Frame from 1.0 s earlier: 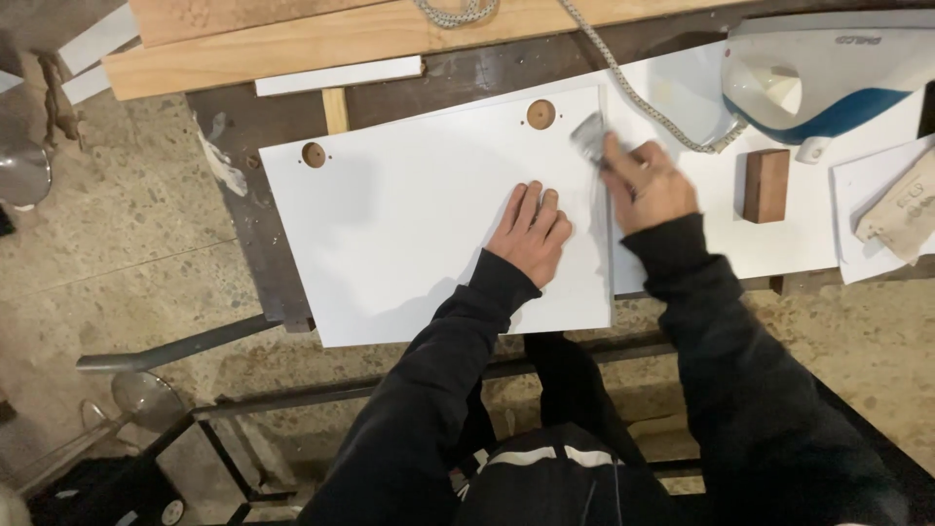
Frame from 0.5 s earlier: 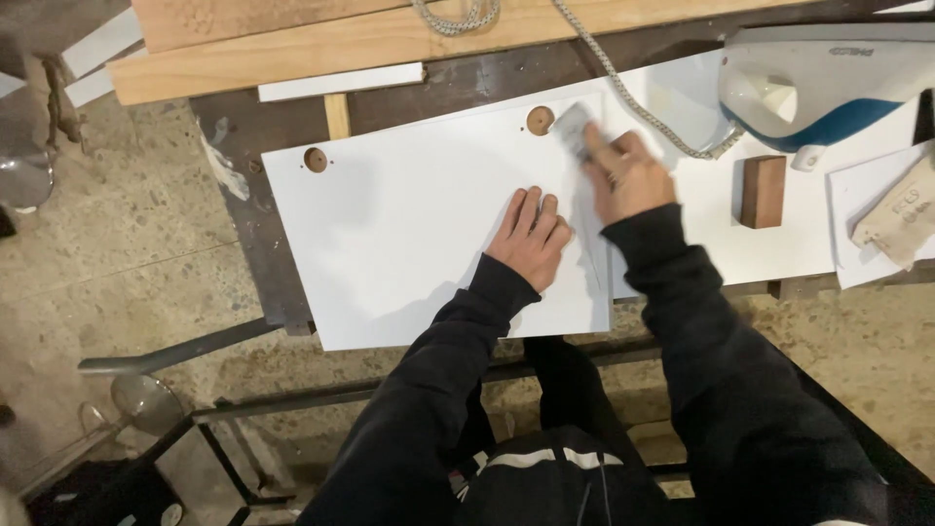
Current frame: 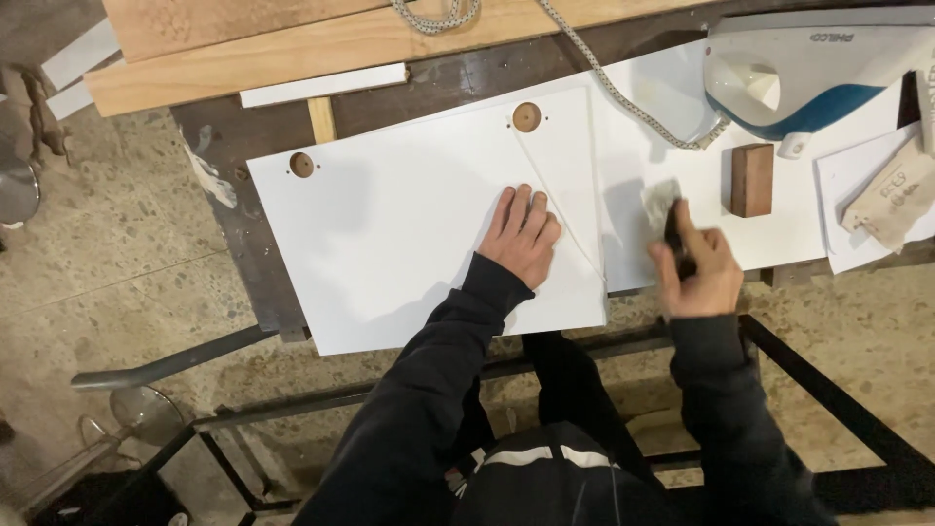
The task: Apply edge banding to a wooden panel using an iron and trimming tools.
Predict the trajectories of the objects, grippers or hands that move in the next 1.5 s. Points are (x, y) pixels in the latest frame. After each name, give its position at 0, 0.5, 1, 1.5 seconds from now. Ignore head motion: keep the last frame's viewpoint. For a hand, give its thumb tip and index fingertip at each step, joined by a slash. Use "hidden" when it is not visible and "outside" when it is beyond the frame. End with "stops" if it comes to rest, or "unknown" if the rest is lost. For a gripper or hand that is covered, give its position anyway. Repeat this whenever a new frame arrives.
metal scraper with dark handle: (671, 222) (688, 336) (708, 305) (579, 141)
left hand: (544, 232)/(546, 219) (520, 230)/(527, 197) (437, 301)/(383, 302) (432, 285)/(369, 308)
right hand: (657, 242)/(684, 204) (682, 349)/(706, 313) (687, 326)/(716, 277) (581, 185)/(596, 129)

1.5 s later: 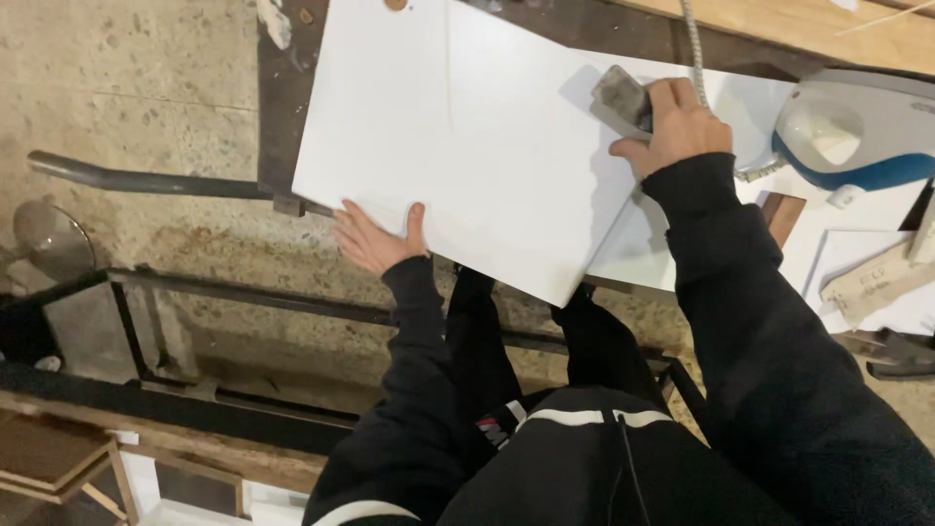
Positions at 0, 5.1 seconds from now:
white panel with two hinge holes: (460, 139) (558, 123)
metal scraper with dark handle: (631, 102) (771, 210)
left hand: (419, 199)/(344, 198) (528, 158)/(484, 119)
right hand: (613, 149)/(652, 96) (734, 242)/(760, 174)

